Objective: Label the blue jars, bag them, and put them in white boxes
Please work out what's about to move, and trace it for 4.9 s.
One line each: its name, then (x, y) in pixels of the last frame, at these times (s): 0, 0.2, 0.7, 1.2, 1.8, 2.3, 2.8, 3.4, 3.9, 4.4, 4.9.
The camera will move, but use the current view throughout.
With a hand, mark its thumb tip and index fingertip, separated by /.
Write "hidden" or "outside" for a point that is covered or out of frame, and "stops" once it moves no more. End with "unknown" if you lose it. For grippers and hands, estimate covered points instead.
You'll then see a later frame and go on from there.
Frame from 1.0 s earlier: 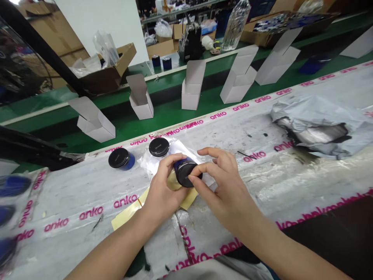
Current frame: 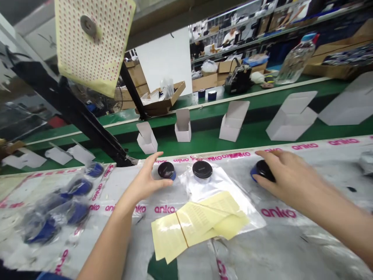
blue jar with black lid: (202, 171) (202, 171) (202, 171) (202, 171) (202, 171) (202, 171) (202, 171) (202, 171) (202, 171) (203, 171) (159, 189)
blue jar in plastic bag: (94, 170) (94, 170) (94, 170) (91, 161) (138, 132) (138, 141) (127, 142) stops
blue jar in plastic bag: (80, 187) (80, 187) (80, 187) (80, 187) (80, 187) (80, 187) (117, 158) (162, 122) (164, 132) (144, 136) (144, 136)
left hand: (173, 177)/(165, 154) (173, 176)/(165, 156) (92, 165)/(88, 168) (94, 165)/(89, 159) (141, 136)/(137, 127) (141, 146)/(139, 142) unknown
right hand: (252, 168)/(253, 155) (219, 179)/(222, 183) (185, 214)/(190, 227) (192, 214)/(189, 224) (191, 214)/(190, 224) (195, 216)/(190, 227) (193, 216)/(188, 228) (188, 219)/(188, 225) (189, 223)/(185, 223) (216, 158)/(216, 159) (206, 177)/(206, 183)

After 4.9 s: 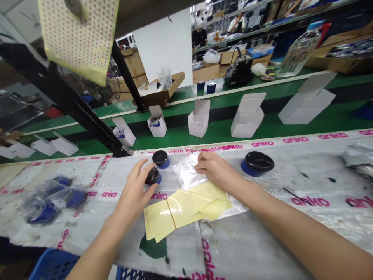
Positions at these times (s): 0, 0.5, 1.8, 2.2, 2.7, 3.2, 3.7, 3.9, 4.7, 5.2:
blue jar with black lid: (153, 177) (150, 176) (150, 176) (150, 176) (150, 176) (150, 176) (150, 176) (150, 176) (146, 178) (139, 182)
clear plastic bag: hidden (190, 164) hidden (198, 188) (200, 191) (190, 200) (148, 195) (143, 189) (143, 179) (136, 183)
left hand: (155, 181)/(157, 166) (188, 177)/(192, 160) (190, 169)/(193, 160) (194, 173)/(191, 168) (193, 170)/(194, 167) (186, 165)/(182, 169) (145, 178)/(142, 182) (139, 170)/(139, 174) (150, 190)/(145, 163) (134, 175)/(135, 166)

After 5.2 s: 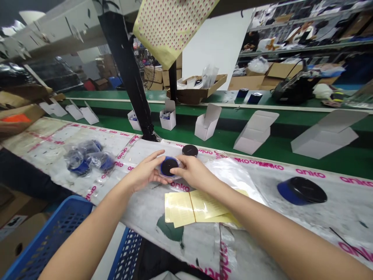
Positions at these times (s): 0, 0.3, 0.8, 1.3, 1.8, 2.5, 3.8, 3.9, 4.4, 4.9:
blue jar with black lid: (169, 166) (167, 166) (170, 145) (196, 117) (198, 119) (187, 118) stops
clear plastic bag: (169, 166) (167, 166) (169, 143) (195, 115) (197, 118) (186, 117) stops
clear plastic bag: hidden hidden hidden hidden hidden (221, 166) (213, 173) (213, 176) (200, 169) (195, 164)
left hand: (168, 158)/(164, 151) (161, 160)/(162, 159) (157, 126)/(153, 124) (192, 161)/(189, 137) (190, 160)/(190, 139) (213, 173)/(216, 169) (206, 154)/(208, 148) (207, 156)/(205, 152) (197, 153)/(195, 152) (187, 154)/(184, 153)
right hand: (172, 170)/(169, 166) (170, 156)/(168, 160) (166, 150)/(169, 144) (195, 121)/(197, 113) (200, 124)/(197, 120) (220, 175)/(218, 178) (214, 151)/(216, 152) (204, 149)/(207, 152) (190, 154)/(196, 153) (198, 154)/(203, 158)

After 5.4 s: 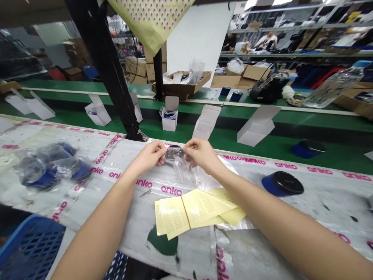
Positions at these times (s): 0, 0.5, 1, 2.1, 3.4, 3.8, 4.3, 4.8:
blue jar with black lid: (174, 155) (177, 154) (175, 155) (190, 108) (212, 119) stops
clear plastic bag: (178, 163) (178, 155) (175, 155) (188, 106) (211, 117) stops
clear plastic bag: hidden hidden hidden hidden (212, 169) (232, 169) (241, 178) (248, 157)
left hand: (166, 150)/(165, 153) (172, 162)/(172, 140) (176, 145)/(175, 146) (156, 136)/(152, 132) (206, 172)/(207, 165) (221, 165)/(219, 165) (237, 166)/(231, 163) (207, 161)/(212, 156)
right hand: (182, 150)/(184, 150) (179, 161)/(174, 147) (174, 152)/(174, 150) (182, 122)/(182, 106) (219, 171)/(218, 175) (231, 168)/(234, 155) (250, 162)/(243, 165) (307, 146)/(308, 150)

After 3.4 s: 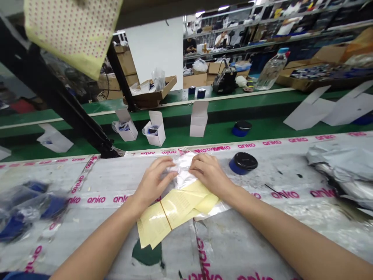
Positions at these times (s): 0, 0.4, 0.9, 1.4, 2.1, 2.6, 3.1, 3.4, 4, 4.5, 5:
blue jar with black lid: (243, 163) (243, 163) (243, 163) (243, 163) (243, 163) (243, 163) (243, 163) (243, 163) (248, 157) (234, 156) (218, 151)
clear plastic bag: (184, 167) (200, 162) (205, 169) (210, 149) (236, 178) (251, 173) (296, 196) (264, 174) (255, 156) (238, 156) (218, 151)
left hand: (177, 172)/(177, 165) (188, 162)/(186, 162) (196, 161)/(192, 158) (179, 161)/(183, 155) (218, 150)/(210, 141) (223, 154)/(213, 152) (245, 162)/(234, 166) (237, 156)/(236, 160) (239, 170)/(248, 148) (230, 147)/(240, 152) (208, 144)/(214, 133)
right hand: (192, 167)/(191, 172) (195, 163)/(195, 151) (205, 154)/(200, 158) (236, 131)/(238, 135) (217, 152)/(213, 148) (219, 145)/(219, 153) (275, 173)/(259, 159) (270, 161)/(268, 156) (254, 170)/(249, 147) (235, 156)/(231, 150) (215, 161)/(211, 147)

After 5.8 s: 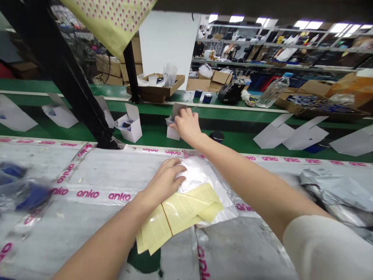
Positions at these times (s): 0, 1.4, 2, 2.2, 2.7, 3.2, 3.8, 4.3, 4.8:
blue jar with black lid: (174, 124) (165, 124) stops
blue jar with black lid: (217, 137) (217, 137) (217, 137) (217, 137) (217, 137) (217, 137) (217, 137) (217, 137) (188, 165)
clear plastic bag: (173, 123) (165, 123) stops
left hand: (183, 177)/(188, 172) (179, 188)/(201, 191) (183, 178)/(197, 176) (190, 204)/(191, 192) (182, 204)/(181, 203) (186, 204)/(179, 203) (182, 204)/(180, 204) (185, 175)/(175, 180) (190, 179)/(183, 147)
right hand: (171, 126)/(174, 124) (237, 203)/(208, 187) (217, 188)/(206, 188) (204, 195)/(198, 187) (192, 200)/(189, 197) (191, 195)/(191, 202) (194, 192)/(194, 198) (194, 142)/(203, 121) (190, 174)/(188, 144)

